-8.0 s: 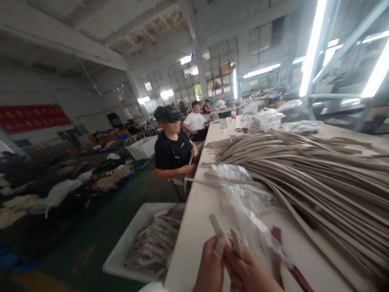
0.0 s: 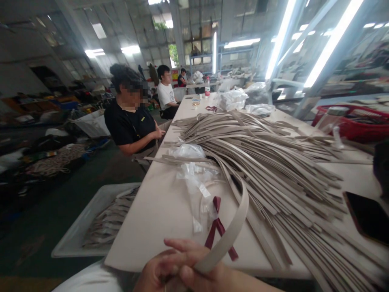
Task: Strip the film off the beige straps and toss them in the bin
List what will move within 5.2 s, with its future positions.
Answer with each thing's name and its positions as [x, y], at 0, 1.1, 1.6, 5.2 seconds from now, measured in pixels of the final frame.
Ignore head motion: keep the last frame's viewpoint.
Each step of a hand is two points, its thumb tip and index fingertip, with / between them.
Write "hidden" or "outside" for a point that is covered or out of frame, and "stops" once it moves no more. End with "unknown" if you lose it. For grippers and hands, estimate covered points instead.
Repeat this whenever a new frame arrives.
beige strap: [238, 221] [241, 225] [222, 232] [70, 215]
clear plastic film sleeve: [175, 284] [187, 266] [189, 262] [71, 224]
left hand: [186, 284]/[184, 287] [194, 259]/[194, 273] [195, 254]/[194, 268] unknown
right hand: [188, 268]/[170, 253] [214, 218]/[197, 228] [226, 208]/[207, 214] [59, 180]/[67, 187]

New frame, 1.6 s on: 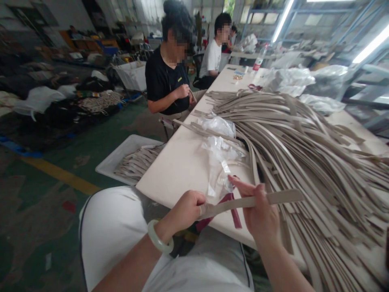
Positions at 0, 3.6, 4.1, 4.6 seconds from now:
beige strap: [246, 202] [114, 144] hidden hidden
clear plastic film sleeve: [205, 212] [114, 151] hidden hidden
right hand: [260, 185]/[237, 183] [108, 113]/[114, 121] unknown

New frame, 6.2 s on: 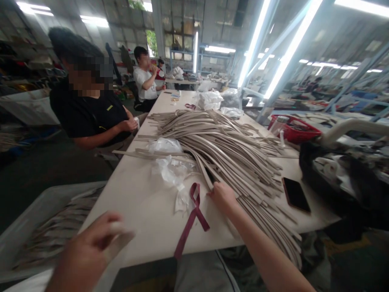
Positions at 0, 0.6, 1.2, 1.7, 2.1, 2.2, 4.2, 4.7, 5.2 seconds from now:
beige strap: [204, 172] [209, 168] [196, 168] [196, 176] [180, 182] [181, 189] [188, 209] [194, 216] [193, 206]
clear plastic film sleeve: hidden [195, 223] [190, 223] [152, 229] [148, 236] [148, 241] [148, 269] [149, 277] [156, 273]
right hand: [209, 191]/[212, 190] [214, 169]/[213, 178] [186, 189]/[190, 197] [178, 185]/[177, 196] [154, 211]/[149, 212] [160, 202]/[150, 201] [177, 200]/[160, 211] [175, 213]/[161, 216] [187, 193]/[173, 202]

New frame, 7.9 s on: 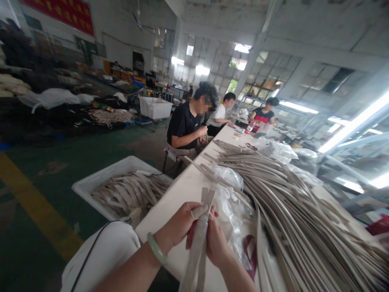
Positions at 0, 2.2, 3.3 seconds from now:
left hand: [210, 206]/[214, 218] [193, 231]/[196, 226] [235, 223]/[229, 227]
right hand: [210, 208]/[191, 224] [161, 188]/[162, 185] [254, 250]/[248, 238]

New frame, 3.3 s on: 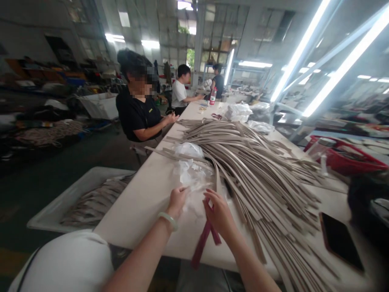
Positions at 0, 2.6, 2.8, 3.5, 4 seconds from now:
clear plastic film sleeve: [194, 195] [160, 236] [169, 231] [170, 218] [164, 222]
beige strap: hidden [211, 183] [211, 183] [218, 180] [215, 176]
left hand: [192, 188]/[189, 193] [167, 202]/[166, 214] [162, 212]/[160, 210] [178, 210]/[173, 212] [172, 219]/[167, 221]
right hand: [206, 202]/[202, 194] [171, 242]/[159, 232] [176, 214]/[177, 216] [220, 214]/[225, 217] [207, 194]/[209, 194]

